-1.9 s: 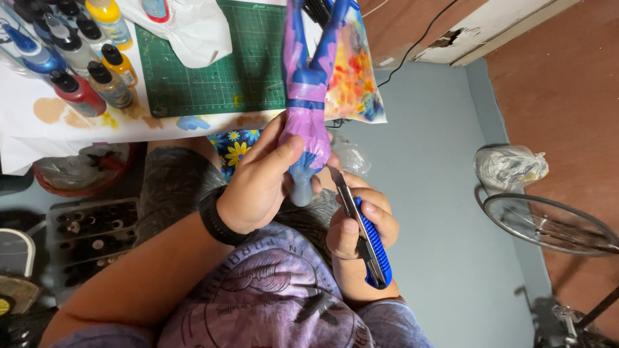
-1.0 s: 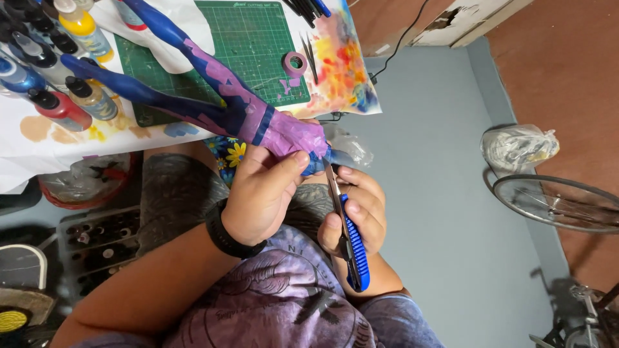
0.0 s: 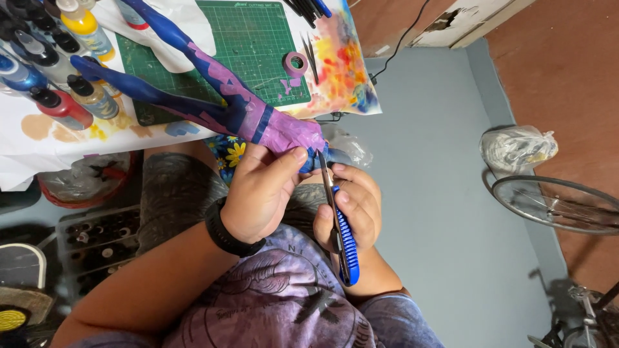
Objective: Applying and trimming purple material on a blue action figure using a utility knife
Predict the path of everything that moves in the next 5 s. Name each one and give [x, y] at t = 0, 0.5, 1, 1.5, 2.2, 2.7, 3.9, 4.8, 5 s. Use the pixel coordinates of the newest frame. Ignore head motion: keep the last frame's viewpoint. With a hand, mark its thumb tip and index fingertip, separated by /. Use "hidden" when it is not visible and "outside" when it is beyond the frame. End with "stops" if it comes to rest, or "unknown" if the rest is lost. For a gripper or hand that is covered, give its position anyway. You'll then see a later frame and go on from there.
blue action figure with purple tape: [251, 122] [252, 118] [254, 113] [267, 113] [265, 113] [274, 112] stops
blue utility knife: [339, 221] [347, 225] [359, 225] [361, 226] [357, 230] [360, 231] [359, 221] [359, 225] [355, 227]
left hand: [298, 151]/[291, 131] [303, 150]/[294, 135] [310, 145]/[298, 129] [310, 157]/[300, 135] [311, 155]/[301, 136] [311, 157]/[302, 136] [298, 150]/[296, 137] [297, 151]/[299, 145] [297, 151]/[297, 144]
right hand: [321, 208]/[338, 195] [328, 212]/[346, 198] [340, 218]/[358, 202] [343, 217]/[359, 203] [339, 219]/[354, 203] [342, 222]/[357, 208] [341, 214]/[353, 197] [346, 216]/[358, 202] [340, 217]/[352, 200]

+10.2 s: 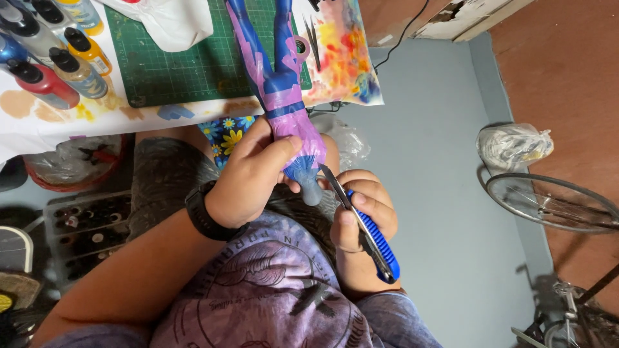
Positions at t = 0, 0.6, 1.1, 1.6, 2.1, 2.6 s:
blue utility knife: [364, 226] [348, 230] [343, 228] stops
right hand: [348, 211]/[357, 200] [327, 221]/[341, 214] [325, 212]/[333, 201] [324, 217]/[333, 200] [323, 210]/[329, 207] [326, 207]/[327, 213]

